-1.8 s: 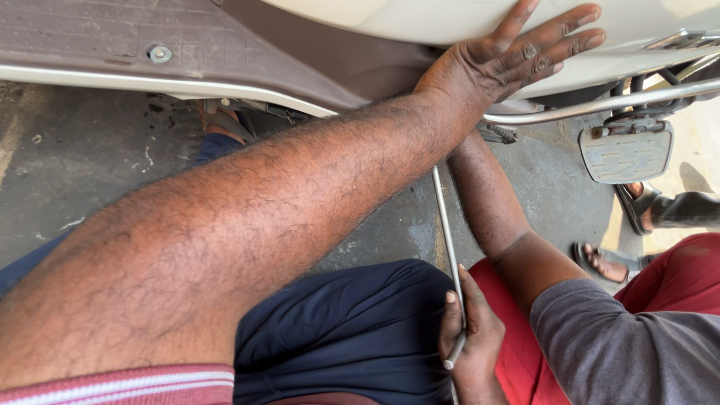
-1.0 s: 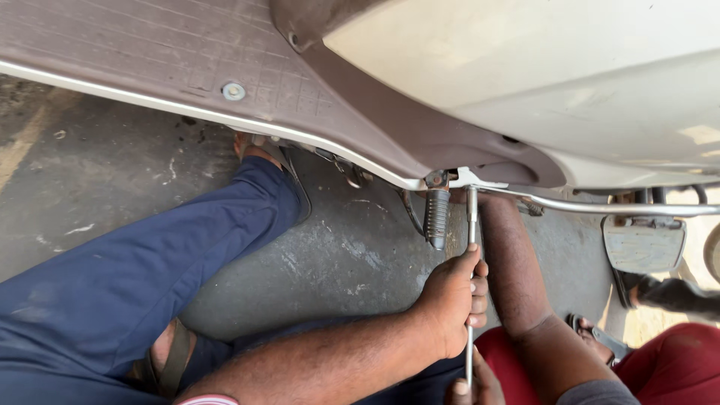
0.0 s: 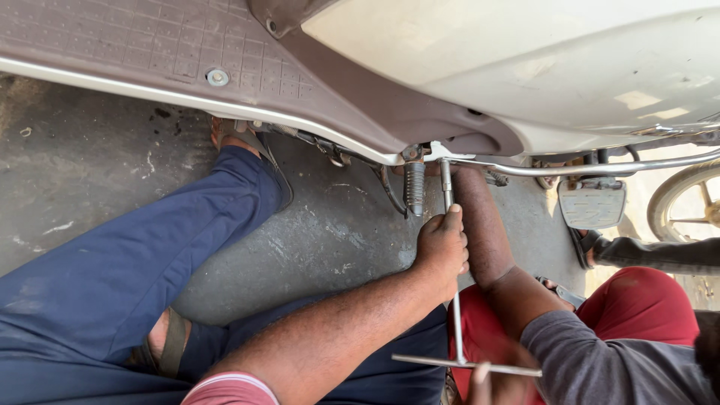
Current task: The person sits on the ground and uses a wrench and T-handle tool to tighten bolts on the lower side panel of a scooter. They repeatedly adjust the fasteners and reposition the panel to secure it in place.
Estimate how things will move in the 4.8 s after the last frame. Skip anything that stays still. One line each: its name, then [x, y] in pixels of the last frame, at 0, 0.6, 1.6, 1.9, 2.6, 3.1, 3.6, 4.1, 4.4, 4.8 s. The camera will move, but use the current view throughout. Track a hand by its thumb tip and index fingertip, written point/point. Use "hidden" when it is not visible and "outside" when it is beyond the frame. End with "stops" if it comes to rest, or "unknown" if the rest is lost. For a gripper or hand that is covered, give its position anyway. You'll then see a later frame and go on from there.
metal T-handle socket wrench: [453, 270] [452, 264] [447, 255] [445, 265] [446, 266] [442, 263] [437, 264] [439, 260] [435, 261] [441, 264]
left hand: [457, 207]/[458, 230] [453, 200]/[454, 225] [453, 195]/[455, 216] [452, 193]/[454, 213] [450, 192]/[451, 211] [447, 189]/[450, 205] [441, 189]/[444, 204] [441, 187]/[444, 201] [439, 199]/[453, 219] [443, 203]/[452, 226]
right hand: [441, 333]/[452, 305] [464, 341]/[466, 305] [454, 303]/[434, 268] [438, 312]/[457, 272] [462, 362]/[458, 313] [469, 326]/[425, 306] [398, 158]/[393, 152] [416, 173]/[410, 164] [452, 158]/[440, 149] [449, 117]/[428, 122]

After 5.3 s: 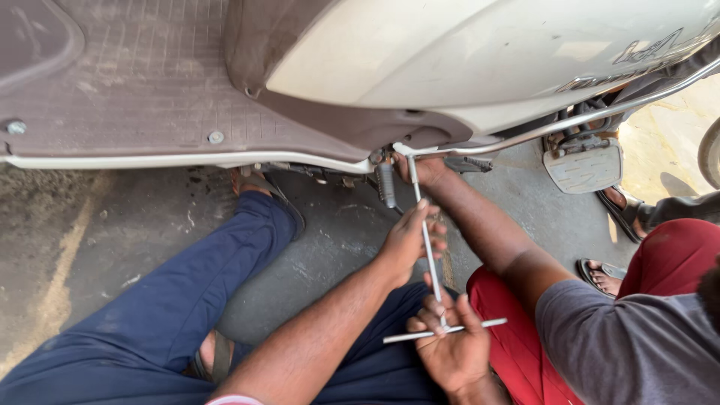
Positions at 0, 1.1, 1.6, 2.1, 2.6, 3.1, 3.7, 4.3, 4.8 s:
metal T-handle socket wrench: [429, 247] [420, 245] [407, 254] [426, 247] [385, 247] [430, 248] [428, 253] [424, 246] [432, 248]
left hand: [420, 209]/[436, 218] [159, 251]/[140, 244] [111, 276]/[92, 270] [107, 280]/[92, 271] [324, 246]/[322, 225] [426, 221]/[416, 204] [428, 223]/[417, 207] [409, 217]/[415, 197] [414, 219]/[421, 195]
right hand: [401, 105]/[373, 108] [406, 117]/[378, 117] [395, 314]/[417, 290] [443, 304]/[424, 290] [361, 305]/[384, 281] [434, 305]/[444, 276] [432, 309]/[431, 286] [431, 306]/[440, 277] [456, 298]/[433, 282]

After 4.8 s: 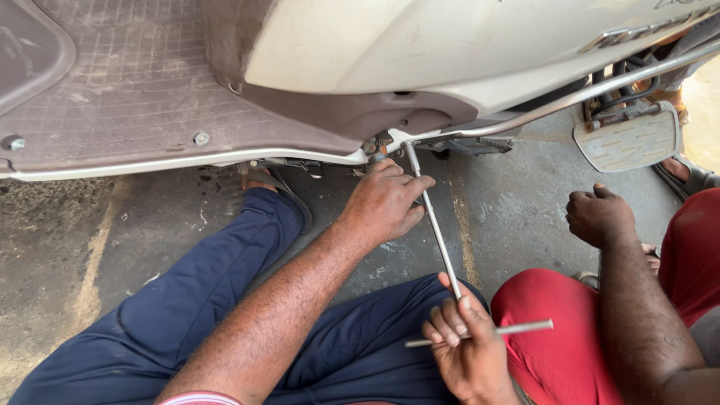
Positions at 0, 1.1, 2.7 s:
metal T-handle socket wrench: [440, 242] [437, 244] [476, 248]
left hand: [419, 211]/[426, 184] [373, 181]/[383, 172] [388, 146]/[413, 142]
right hand: [466, 297]/[441, 278] [449, 316]/[456, 290] [491, 300]/[498, 284]

